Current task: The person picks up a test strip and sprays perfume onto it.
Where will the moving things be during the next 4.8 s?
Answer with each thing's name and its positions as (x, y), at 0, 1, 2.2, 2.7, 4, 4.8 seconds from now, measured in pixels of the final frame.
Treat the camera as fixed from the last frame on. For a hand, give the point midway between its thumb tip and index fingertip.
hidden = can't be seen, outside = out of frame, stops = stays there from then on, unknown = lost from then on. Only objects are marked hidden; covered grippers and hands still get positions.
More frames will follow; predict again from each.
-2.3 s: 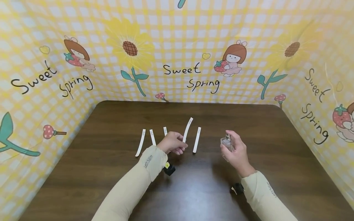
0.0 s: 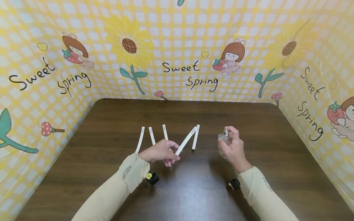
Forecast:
clear glass perfume bottle: (223, 142) (229, 143) (230, 142) (230, 142) (235, 144) (235, 145)
white paper test strip: (186, 141) (179, 130) (180, 133) stops
left hand: (174, 154) (176, 142) (179, 142) (178, 142) (187, 145) (186, 148)
right hand: (217, 134) (222, 135) (222, 135) (222, 136) (228, 138) (228, 139)

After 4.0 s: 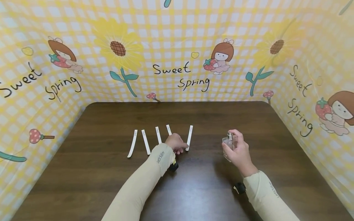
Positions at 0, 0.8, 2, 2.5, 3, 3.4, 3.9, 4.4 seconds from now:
clear glass perfume bottle: (227, 143) (227, 144) (204, 141) (204, 140) (204, 141) (207, 140) (214, 139) (226, 140)
white paper test strip: (189, 138) (189, 136) (170, 139) (172, 143) (172, 143) (170, 144) (172, 144) (176, 132)
left hand: (180, 147) (179, 149) (157, 152) (157, 156) (157, 156) (155, 156) (157, 157) (170, 146)
right hand: (220, 137) (220, 139) (196, 137) (195, 135) (195, 137) (198, 134) (205, 134) (218, 133)

